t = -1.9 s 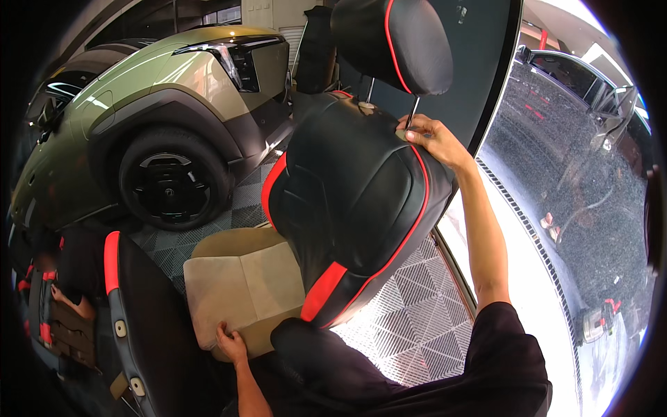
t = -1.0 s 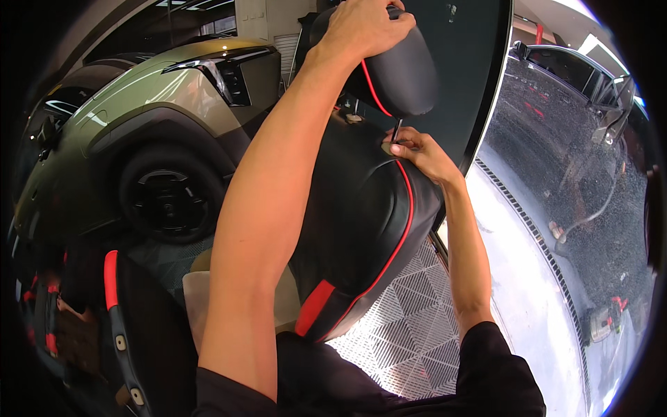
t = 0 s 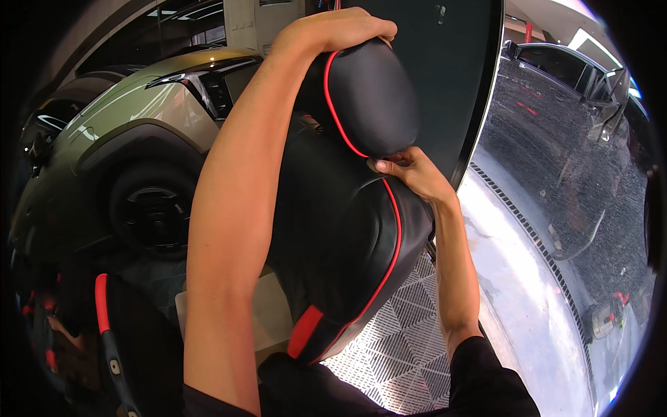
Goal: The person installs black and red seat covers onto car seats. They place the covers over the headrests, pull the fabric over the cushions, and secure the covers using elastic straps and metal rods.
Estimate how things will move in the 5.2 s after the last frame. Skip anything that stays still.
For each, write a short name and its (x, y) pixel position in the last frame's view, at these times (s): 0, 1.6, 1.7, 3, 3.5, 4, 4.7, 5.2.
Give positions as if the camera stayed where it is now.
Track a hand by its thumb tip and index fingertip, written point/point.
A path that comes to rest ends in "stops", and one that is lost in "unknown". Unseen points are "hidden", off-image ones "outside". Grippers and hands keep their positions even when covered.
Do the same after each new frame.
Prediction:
black headrest with red piping: (361, 98) (332, 119) stops
left hand: (385, 39)/(379, 52) (323, 229)/(313, 206) (323, 244)/(314, 221) (304, 296)/(304, 313) (300, 300)/(295, 310) (305, 312)/(298, 317) (313, 368)/(300, 358) outside
right hand: (374, 165)/(379, 162) (410, 81)/(394, 88) (415, 90)/(396, 98) (406, 122)/(392, 122) (395, 173)/(377, 171) (351, 302)/(341, 309) (406, 380)/(409, 385) (350, 361)/(348, 358)

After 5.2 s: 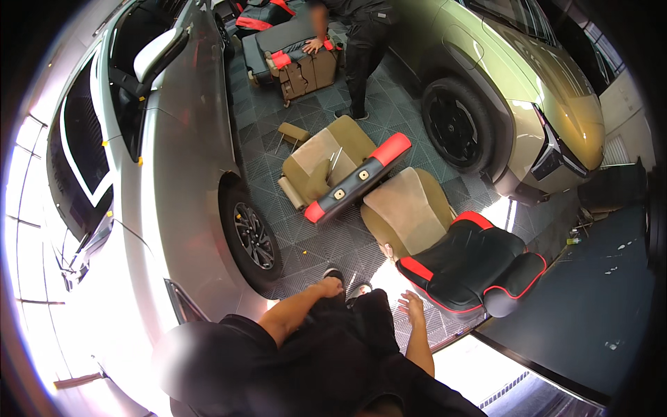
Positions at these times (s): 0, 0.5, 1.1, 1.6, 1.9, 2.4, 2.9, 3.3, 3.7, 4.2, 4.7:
large tan headrest with metal rods: hidden hidden (487, 285) (487, 285) (487, 285) (487, 285) (454, 308) (495, 327) (533, 327) (332, 178) (257, 161)
left hand: (342, 291)/(340, 288) (318, 305)/(313, 302) (329, 273)/(324, 269) (519, 298)/(525, 262) (515, 293)/(533, 257) (520, 286)/(532, 252) (519, 298)/(530, 263) (470, 326)/(480, 304) (378, 318)/(377, 305) (323, 225)/(345, 227) (263, 197)/(268, 208)
right hand: (405, 294)/(405, 291) (392, 333)/(388, 332) (384, 324)/(383, 323) (403, 342)/(400, 342) (439, 321)/(440, 321) (470, 288)/(479, 288) (454, 310)/(453, 310) (501, 331)/(494, 333) (539, 341)/(533, 341) (350, 181)/(344, 175) (293, 174)/(298, 174)

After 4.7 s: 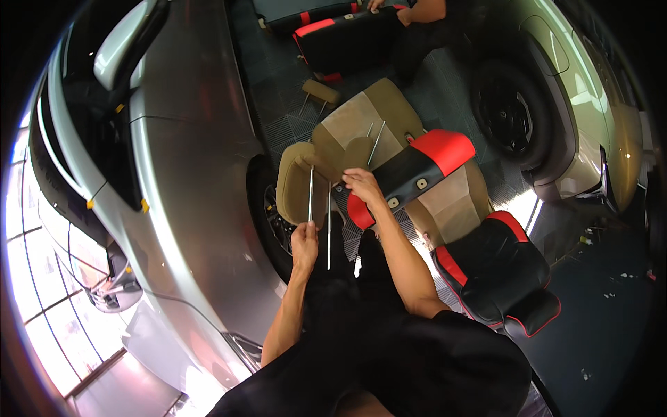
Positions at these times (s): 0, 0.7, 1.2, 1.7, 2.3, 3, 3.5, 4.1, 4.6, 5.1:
large tan headrest with metal rods: (303, 182) (292, 179) (295, 155) (282, 128) (286, 105) (276, 118) (280, 68) outside outside outside
large tan headrest with metal rods: (357, 154) (356, 154) (339, 151) (324, 142) (298, 117) (295, 120) (291, 99) (273, 15) outside outside
small tan headrest with metal rods: (321, 92) (321, 92) (321, 92) (321, 92) (321, 92) (325, 94) (372, 79) (413, 75) (401, 17) (439, 15)
left hand: (312, 220)/(319, 231) (300, 213)/(286, 209) (304, 175)/(313, 191) (311, 141)/(307, 152) (298, 137)/(296, 140) (292, 144)/(287, 150) (296, 117)/(292, 115) (302, 21)/(307, 27) outside outside
right hand: (342, 179)/(345, 174) (354, 170)/(373, 167) (370, 167)/(375, 161) (356, 173)/(349, 174) (336, 110)/(338, 116) (325, 91)/(322, 95) (375, 88)/(370, 96) (418, 82)/(409, 92) (406, 28)/(396, 37) (441, 23)/(434, 29)

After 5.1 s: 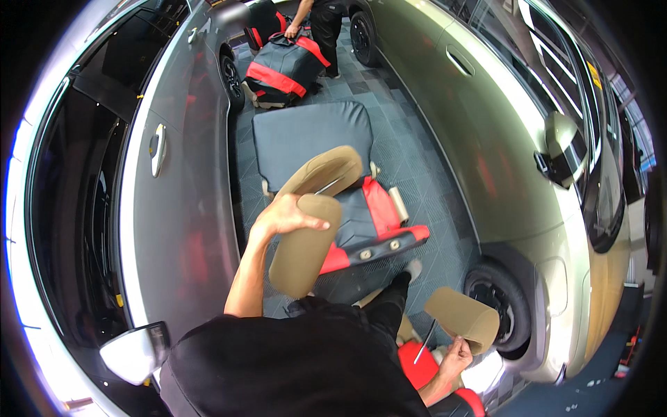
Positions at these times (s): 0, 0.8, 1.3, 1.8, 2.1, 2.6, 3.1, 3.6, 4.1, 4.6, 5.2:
large tan headrest with metal rods: (324, 174) (373, 149) (365, 93) (363, 62) (359, 49) (350, 26) (338, 14) (340, 8) (343, 2) outside outside
large tan headrest with metal rods: (304, 245) (400, 200) (393, 118) (383, 80) (376, 62) (359, 33) (342, 20) (343, 12) (342, 4) outside outside
small tan headrest with metal rods: (463, 318) (475, 130) (424, 54) (396, 39) (385, 26) (376, 19) (366, 14) (364, 8) (361, 1) outside outside
left hand: (325, 228)/(316, 206) (404, 182)/(382, 181) (397, 106)/(377, 114) (390, 70)/(372, 77) (384, 52)/(367, 61) (367, 27)/(355, 36) (350, 15)/(340, 23) (351, 7)/(342, 14) outside/(341, 5) outside outside
right hand: (460, 335)/(451, 338) (490, 150)/(491, 158) (432, 63)/(432, 70) (404, 42)/(404, 48) (392, 30)/(392, 35) (383, 21)/(383, 25) (372, 14)/(373, 18) (369, 9)/(369, 12) (364, 2)/(363, 5) outside outside

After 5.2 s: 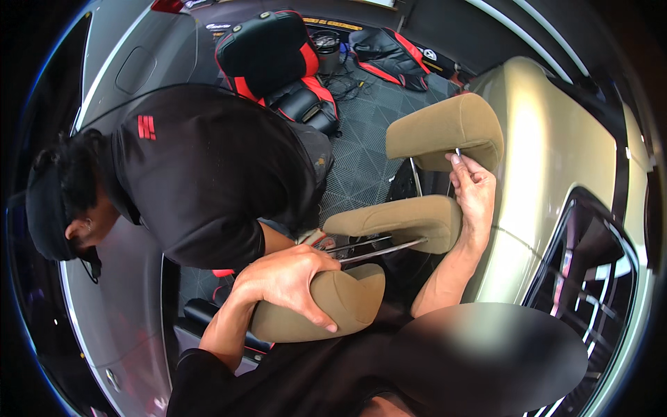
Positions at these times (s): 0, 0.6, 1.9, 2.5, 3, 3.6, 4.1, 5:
large tan headrest with metal rods: (401, 220) (423, 145) (284, 80) (284, 96) (286, 85) stops
large tan headrest with metal rods: (318, 304) (391, 225) (294, 105) (287, 118) (289, 103) stops
small tan headrest with metal rods: (446, 130) (433, 87) (405, 87) (390, 89) (354, 90) (341, 88) (338, 92) (333, 104)
left hand: (330, 326)/(331, 286) (411, 234)/(394, 205) (304, 100)/(287, 99) (307, 115)/(297, 112) (315, 92)/(310, 89) (351, 112)/(351, 119) (340, 100)/(346, 103) (333, 111)/(335, 110)
right hand: (452, 158)/(446, 158) (436, 101)/(431, 102) (409, 93)/(408, 96) (393, 94)/(392, 97) (360, 93)/(359, 96) (345, 94)/(343, 98) (344, 105)/(336, 102) (361, 98)/(359, 102)

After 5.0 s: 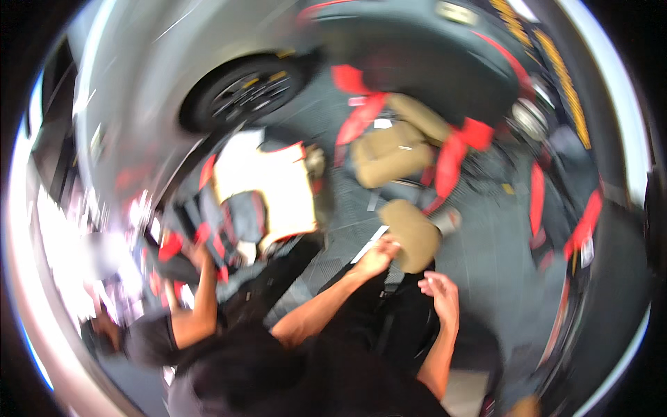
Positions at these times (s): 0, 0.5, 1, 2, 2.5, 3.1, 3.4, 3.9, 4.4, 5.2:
small tan headrest with metal rods: (411, 236) (429, 236) (475, 258) (443, 253) (451, 266) (438, 236) (397, 242) (387, 281) (402, 298) (257, 296)
black headrest cover with red piping: (542, 250) (542, 250) (542, 250) (526, 263) (516, 269) (525, 294) (502, 341) (467, 329) (431, 282) (267, 251)
left hand: (397, 246)/(400, 248) (415, 243)/(410, 248) (471, 266)/(464, 265) (440, 265)/(433, 264) (449, 277)/(442, 276) (401, 236)/(415, 242) (368, 248)/(355, 254) (369, 280)/(365, 290) (381, 288)/(391, 284) (264, 304)/(271, 306)
right hand: (430, 278)/(426, 275) (478, 282)/(481, 278) (524, 241)/(538, 234) (499, 269)/(503, 260) (510, 265)/(509, 264) (536, 304)/(530, 296) (526, 363)/(527, 331) (481, 328)/(463, 309) (449, 295)/(456, 262) (324, 264)/(320, 267)

